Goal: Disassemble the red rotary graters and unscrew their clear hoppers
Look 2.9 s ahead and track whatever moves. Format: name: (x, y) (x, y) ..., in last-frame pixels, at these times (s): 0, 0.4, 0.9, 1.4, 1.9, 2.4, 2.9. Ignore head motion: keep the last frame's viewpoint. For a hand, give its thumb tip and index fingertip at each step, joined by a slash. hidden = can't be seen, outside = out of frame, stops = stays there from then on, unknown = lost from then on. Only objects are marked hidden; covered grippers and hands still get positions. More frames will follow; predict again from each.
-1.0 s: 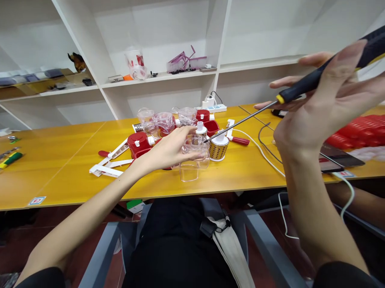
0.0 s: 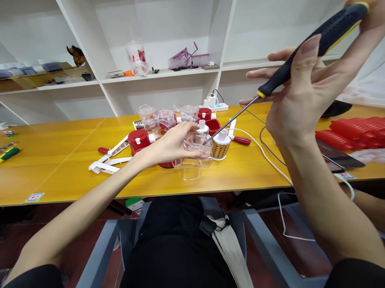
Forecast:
black and yellow screwdriver: (263, 92) (260, 92) (265, 89) (268, 92) (264, 94) (271, 87) (268, 88)
left hand: (204, 158)/(201, 132) (203, 159)/(201, 132) (201, 159)/(198, 131) (197, 150)/(198, 128) (197, 152)/(190, 137) stops
right hand: (310, 35)/(347, 13) (311, 34)/(356, 4) (317, 36)/(367, 1) (318, 39)/(349, 19) (315, 38)/(367, 5) (324, 28)/outside (315, 29)/outside

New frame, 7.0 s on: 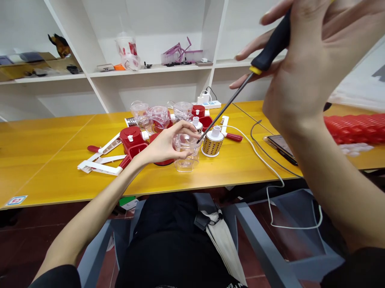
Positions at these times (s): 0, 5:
left hand: (190, 153)/(198, 134) (199, 165)/(174, 138)

